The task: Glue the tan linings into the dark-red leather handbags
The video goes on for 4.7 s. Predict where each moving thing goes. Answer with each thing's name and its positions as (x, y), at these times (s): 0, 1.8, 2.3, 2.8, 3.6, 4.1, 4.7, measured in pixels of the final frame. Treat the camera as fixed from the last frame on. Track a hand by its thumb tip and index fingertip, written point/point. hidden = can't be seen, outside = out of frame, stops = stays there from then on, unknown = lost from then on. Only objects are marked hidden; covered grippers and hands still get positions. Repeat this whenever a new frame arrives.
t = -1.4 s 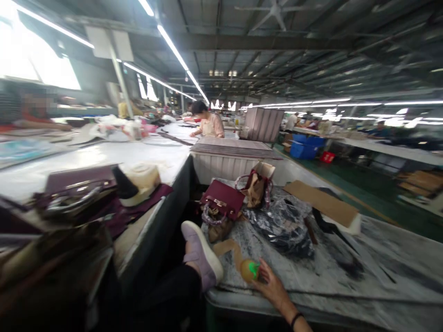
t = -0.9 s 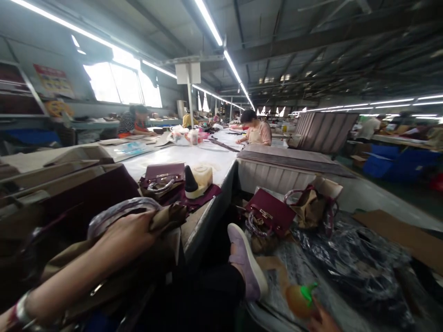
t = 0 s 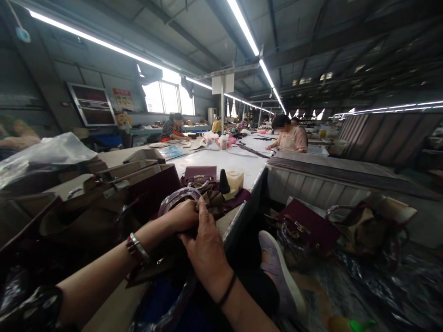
dark-red handbag with tan lining: (170, 254) (182, 224) (192, 219) (190, 218) (179, 211) (180, 222) (179, 231)
left hand: (205, 214)/(201, 218) (168, 202)/(208, 178) (178, 210)/(211, 208) unknown
right hand: (186, 234)/(202, 199) (201, 193)/(202, 189) unknown

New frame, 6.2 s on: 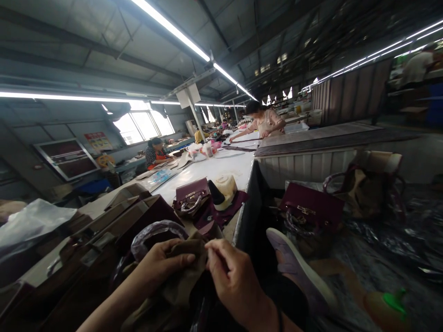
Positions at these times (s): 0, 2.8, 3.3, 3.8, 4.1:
dark-red handbag with tan lining: (176, 290) hidden (199, 268) stops
glue squeeze bottle with green nozzle: (384, 311) (384, 311) (336, 281) (296, 257) (266, 236)
right hand: (210, 252)/(202, 246) outside unknown

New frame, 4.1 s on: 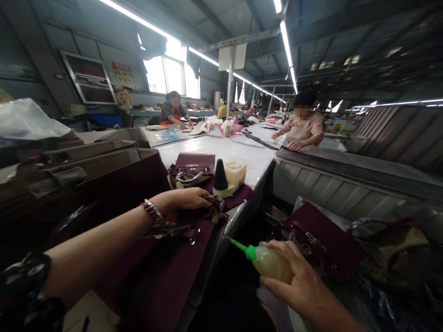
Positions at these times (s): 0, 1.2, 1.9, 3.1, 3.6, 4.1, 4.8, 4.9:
dark-red handbag with tan lining: (170, 258) (165, 265) (168, 266) (165, 265) (165, 266) (166, 266) (165, 269) (164, 270)
glue squeeze bottle with green nozzle: (271, 264) (257, 228) (254, 230) (259, 234) (256, 230) (253, 247) (246, 268) (245, 271)
right hand: (266, 274)/(266, 247) (255, 228)/(248, 225) (254, 229)/(246, 227) (262, 234)/(251, 226) (257, 232)/(249, 222) (254, 247)/(246, 239) (251, 270)/(240, 262) (251, 275)/(240, 266)

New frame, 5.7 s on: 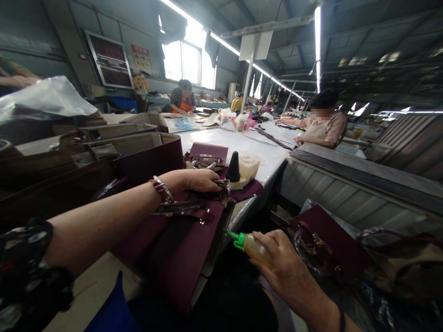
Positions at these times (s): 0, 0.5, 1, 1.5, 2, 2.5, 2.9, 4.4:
dark-red handbag with tan lining: (176, 244) (177, 245) (182, 217) (175, 221) (185, 212) (189, 213) (189, 214) (184, 220)
glue squeeze bottle with green nozzle: (255, 249) (251, 264) (255, 270) (254, 246) (250, 228) (248, 234) (252, 232) (247, 249)
left hand: (219, 189)/(216, 188) (221, 189)/(217, 188) (213, 169)/(212, 167) (190, 202)/(183, 206) (188, 201)/(184, 208) (182, 206)/(179, 216) (180, 208)/(180, 220) (172, 224)/(167, 234)
right hand: (257, 257)/(252, 235) (255, 274)/(245, 250) (252, 289)/(246, 257) (251, 255)/(250, 233) (250, 235)/(247, 221) (248, 241)/(244, 225) (252, 242)/(249, 226) (246, 259)/(244, 241)

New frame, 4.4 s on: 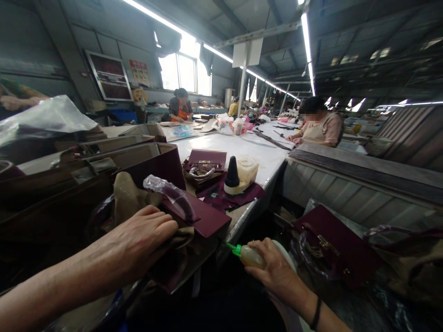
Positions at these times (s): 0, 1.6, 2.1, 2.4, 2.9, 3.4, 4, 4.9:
dark-red handbag with tan lining: (183, 231) hidden hidden hidden (175, 245) (173, 244) (171, 245) (170, 248)
glue squeeze bottle with green nozzle: (251, 256) (246, 268) (245, 276) (245, 293) (245, 288) (244, 295) (238, 317) outside
right hand: (250, 268)/(247, 248) (247, 282)/(241, 262) (244, 293)/(239, 270) (243, 305)/(237, 276) (245, 304)/(236, 274) (244, 316)/(234, 282) outside/(226, 294) outside/(222, 309)

